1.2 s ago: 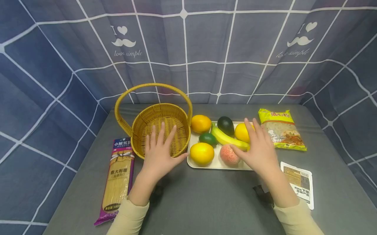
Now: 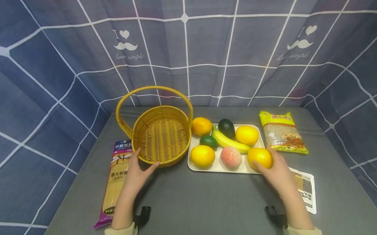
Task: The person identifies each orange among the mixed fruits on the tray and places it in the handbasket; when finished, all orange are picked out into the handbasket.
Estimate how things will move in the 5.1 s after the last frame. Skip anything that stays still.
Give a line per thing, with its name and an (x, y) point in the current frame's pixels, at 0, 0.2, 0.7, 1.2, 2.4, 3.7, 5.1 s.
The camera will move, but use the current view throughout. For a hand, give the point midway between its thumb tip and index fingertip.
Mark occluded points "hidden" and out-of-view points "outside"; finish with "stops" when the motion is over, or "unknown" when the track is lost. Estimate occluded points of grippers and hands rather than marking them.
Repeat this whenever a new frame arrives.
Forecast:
orange: (260, 159) (260, 158) (261, 158) (263, 151) (199, 133) (153, 150) (152, 149)
right hand: (262, 154) (261, 155) (262, 155) (265, 148) (196, 130) (149, 147) (149, 142)

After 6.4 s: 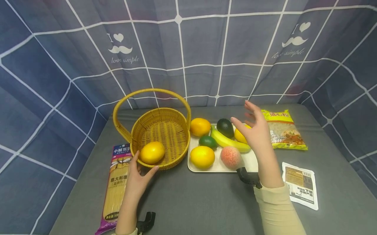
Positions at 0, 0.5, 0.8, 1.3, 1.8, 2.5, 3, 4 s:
orange: (242, 134) (242, 134) (242, 134) (245, 134) (245, 134) (247, 133) (244, 127) (202, 129)
right hand: (239, 109) (255, 121) (253, 127) (250, 130) (250, 130) (252, 130) (249, 123) (205, 126)

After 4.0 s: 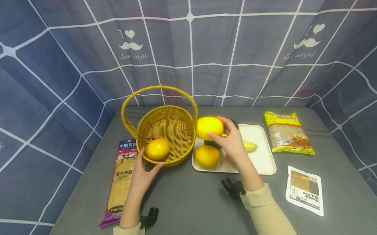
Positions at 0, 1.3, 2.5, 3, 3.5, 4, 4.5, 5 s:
orange: (210, 128) (164, 128) (164, 132) stops
right hand: (212, 125) (164, 124) (163, 126) (167, 126) (186, 129) (204, 141) (207, 148) (203, 154)

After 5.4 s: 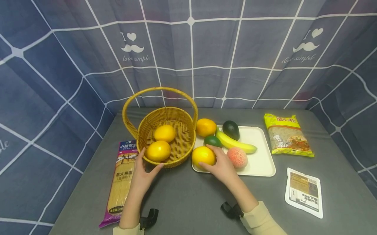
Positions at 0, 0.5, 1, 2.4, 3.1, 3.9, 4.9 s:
orange: (203, 157) (203, 157) (204, 157) (179, 141) (175, 145) (177, 146) (180, 144)
right hand: (202, 155) (202, 155) (204, 155) (178, 140) (173, 144) (172, 145) (197, 118)

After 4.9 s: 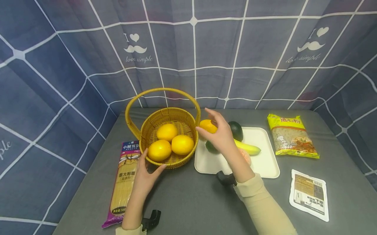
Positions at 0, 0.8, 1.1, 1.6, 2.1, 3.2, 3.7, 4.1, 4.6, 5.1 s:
orange: (207, 128) (207, 128) (209, 127) (208, 126) (208, 126) (208, 118) (191, 125) (181, 127) (178, 126) (177, 122)
right hand: (200, 119) (207, 120) (208, 120) (206, 123) (206, 124) (206, 115) (187, 122) (178, 125) (176, 124) (175, 120)

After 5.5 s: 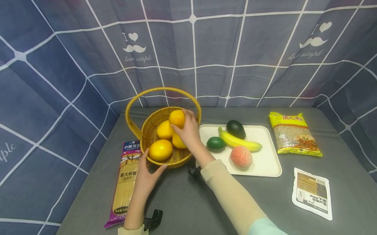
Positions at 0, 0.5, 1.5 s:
orange: (178, 119) (177, 118) (179, 127)

